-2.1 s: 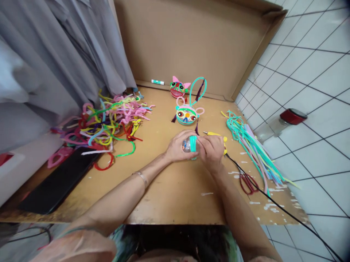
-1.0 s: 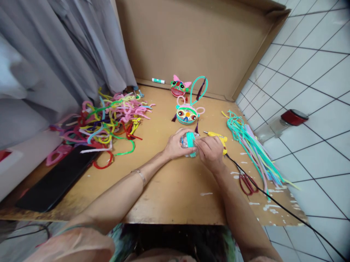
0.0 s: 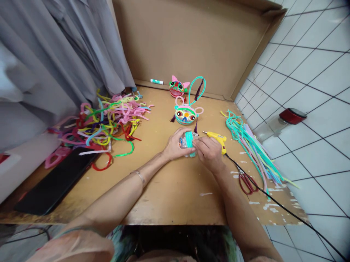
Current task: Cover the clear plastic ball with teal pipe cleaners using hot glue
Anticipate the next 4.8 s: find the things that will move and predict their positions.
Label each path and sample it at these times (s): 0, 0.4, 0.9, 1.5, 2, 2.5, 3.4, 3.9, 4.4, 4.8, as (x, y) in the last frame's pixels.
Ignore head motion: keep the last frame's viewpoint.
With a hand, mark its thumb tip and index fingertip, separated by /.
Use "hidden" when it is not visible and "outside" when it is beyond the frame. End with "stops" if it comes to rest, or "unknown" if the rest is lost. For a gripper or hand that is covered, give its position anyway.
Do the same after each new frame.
yellow hot glue gun: (218, 137) (218, 137) (218, 137) (218, 137) (218, 137) (218, 138) (215, 127) (212, 127) stops
left hand: (196, 150)/(192, 131) (196, 151)/(192, 132) (196, 151)/(193, 134) (197, 160)/(196, 136) (194, 149)/(187, 130) stops
right hand: (195, 144)/(191, 143) (195, 143)/(192, 143) (196, 143)/(193, 143) (197, 142)/(194, 142) (216, 133)/(221, 130) (216, 140)/(224, 143) (214, 134)/(220, 129) stops

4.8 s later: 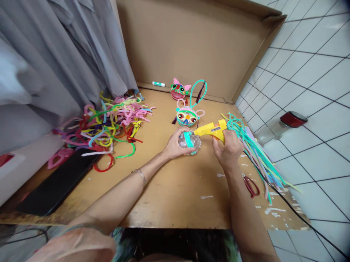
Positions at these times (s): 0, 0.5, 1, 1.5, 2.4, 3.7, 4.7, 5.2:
yellow hot glue gun: (213, 130) (214, 130) (213, 129) (214, 129) (221, 138) (221, 139) (224, 141) (224, 141)
right hand: (214, 137)/(218, 132) (215, 137)/(219, 133) (215, 138)/(218, 133) (215, 138)/(219, 132) (217, 142)/(226, 143) (217, 142)/(226, 144) (198, 144)/(192, 140) (198, 144)/(192, 141)

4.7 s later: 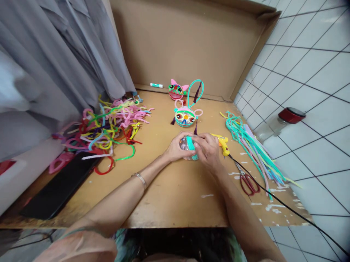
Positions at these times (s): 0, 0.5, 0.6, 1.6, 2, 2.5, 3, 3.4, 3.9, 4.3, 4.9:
clear plastic ball with teal band: (189, 146) (189, 145) (189, 145) (190, 146) (189, 143) (187, 140) stops
yellow hot glue gun: (221, 141) (221, 141) (221, 141) (221, 141) (221, 141) (220, 139) (214, 126) (208, 128) stops
left hand: (195, 153)/(192, 137) (196, 154)/(192, 134) (196, 154)/(192, 135) (196, 156)/(194, 137) (194, 150)/(188, 133) (192, 147)/(187, 131) stops
right hand: (196, 144)/(191, 140) (196, 144)/(190, 141) (196, 144)/(191, 141) (196, 144)/(191, 140) (213, 136)/(213, 131) (218, 143)/(225, 143) (214, 135)/(223, 129) (211, 136)/(217, 132) stops

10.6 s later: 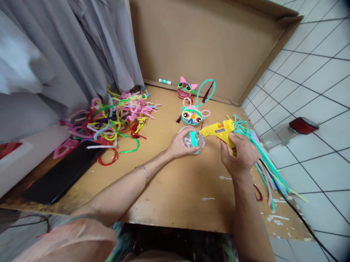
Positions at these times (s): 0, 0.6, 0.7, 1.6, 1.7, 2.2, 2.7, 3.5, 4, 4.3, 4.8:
yellow hot glue gun: (220, 130) (228, 127) (237, 127) (225, 143) stops
long teal pipe cleaner: hidden hidden hidden hidden hidden hidden hidden (293, 80) (261, 139) (238, 160) (233, 176)
right hand: (223, 142)/(226, 135) (227, 138)/(236, 132) (231, 136)/(240, 133) (242, 142)/(240, 140) (253, 142)/(251, 139) (266, 144)/(264, 144) (239, 141)/(240, 140) (276, 114)/(273, 111) (230, 131)/(233, 131) (205, 142)/(202, 141) (201, 146)/(196, 146)

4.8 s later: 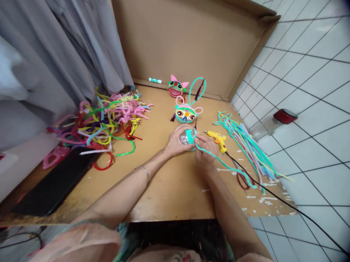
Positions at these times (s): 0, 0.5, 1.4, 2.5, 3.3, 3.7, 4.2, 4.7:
long teal pipe cleaner: (228, 167) (228, 164) (240, 159) (236, 154) (245, 142) (237, 142) (243, 143) (250, 149)

